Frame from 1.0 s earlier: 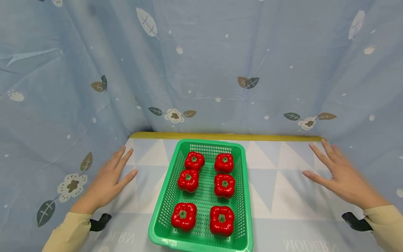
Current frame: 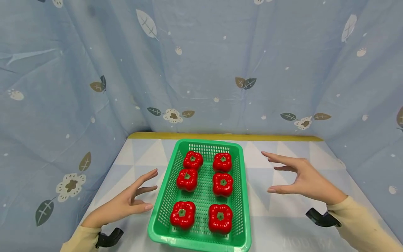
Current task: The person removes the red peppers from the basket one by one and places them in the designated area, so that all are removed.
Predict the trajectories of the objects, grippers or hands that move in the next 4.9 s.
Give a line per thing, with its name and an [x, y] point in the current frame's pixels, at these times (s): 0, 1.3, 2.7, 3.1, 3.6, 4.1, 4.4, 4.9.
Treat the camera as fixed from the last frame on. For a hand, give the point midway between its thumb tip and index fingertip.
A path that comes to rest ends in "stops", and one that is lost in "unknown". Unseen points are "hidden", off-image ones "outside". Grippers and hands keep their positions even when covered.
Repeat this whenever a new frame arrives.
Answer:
red bell pepper: [220, 218] [220, 218] [220, 218] [220, 218] [219, 218] [219, 218] [219, 217] [220, 205]
left hand: [152, 186] [160, 197] stops
right hand: [265, 172] [221, 195] [211, 220] [211, 222] [211, 222] [211, 222] [212, 220] [214, 208]

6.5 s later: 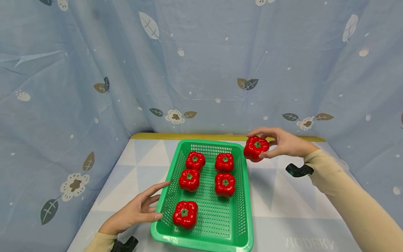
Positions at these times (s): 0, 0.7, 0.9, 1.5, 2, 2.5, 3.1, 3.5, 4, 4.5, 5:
red bell pepper: [256, 148] [261, 156] [261, 160] [260, 164] stops
right hand: [252, 147] [258, 154] [257, 157] [255, 162] [256, 162] [257, 162] [257, 161] [257, 162] [257, 156] [257, 150] [250, 149]

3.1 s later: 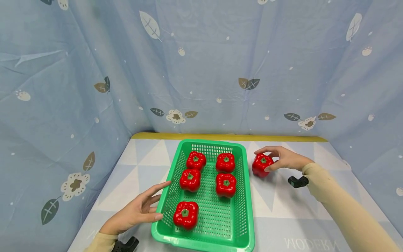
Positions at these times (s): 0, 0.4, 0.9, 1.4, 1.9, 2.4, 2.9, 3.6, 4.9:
right hand: [258, 162] [258, 162] [259, 156] [258, 150] [252, 149] [241, 155] [231, 162] [223, 177] [217, 188]

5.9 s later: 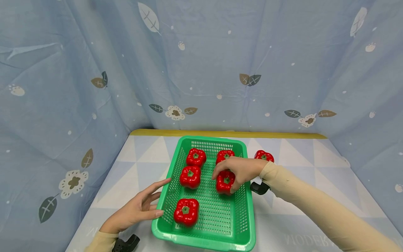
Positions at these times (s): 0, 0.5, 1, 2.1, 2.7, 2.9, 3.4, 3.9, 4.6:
red bell pepper: [225, 182] [226, 182] [227, 178] [230, 170] [236, 164] [240, 160] [253, 149] [267, 143] [282, 142]
right hand: [219, 188] [219, 186] [219, 182] [224, 173] [230, 165] [233, 161] [246, 149] [261, 142] [275, 140]

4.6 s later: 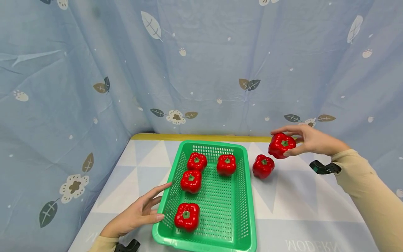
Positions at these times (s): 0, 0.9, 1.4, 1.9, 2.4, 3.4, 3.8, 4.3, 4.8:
red bell pepper: [282, 146] [286, 158] [285, 166] [284, 169] stops
right hand: [276, 143] [284, 158] [282, 166] [281, 168] [282, 168] [282, 168] [282, 169] [282, 166] [282, 155]

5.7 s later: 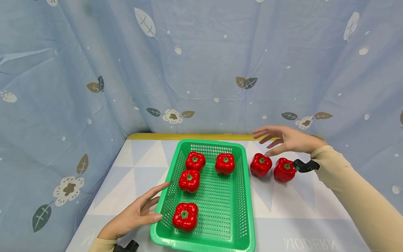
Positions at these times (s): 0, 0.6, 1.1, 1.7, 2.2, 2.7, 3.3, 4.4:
right hand: [258, 143] [241, 144] [229, 149] [222, 157] [218, 161] [217, 165] stops

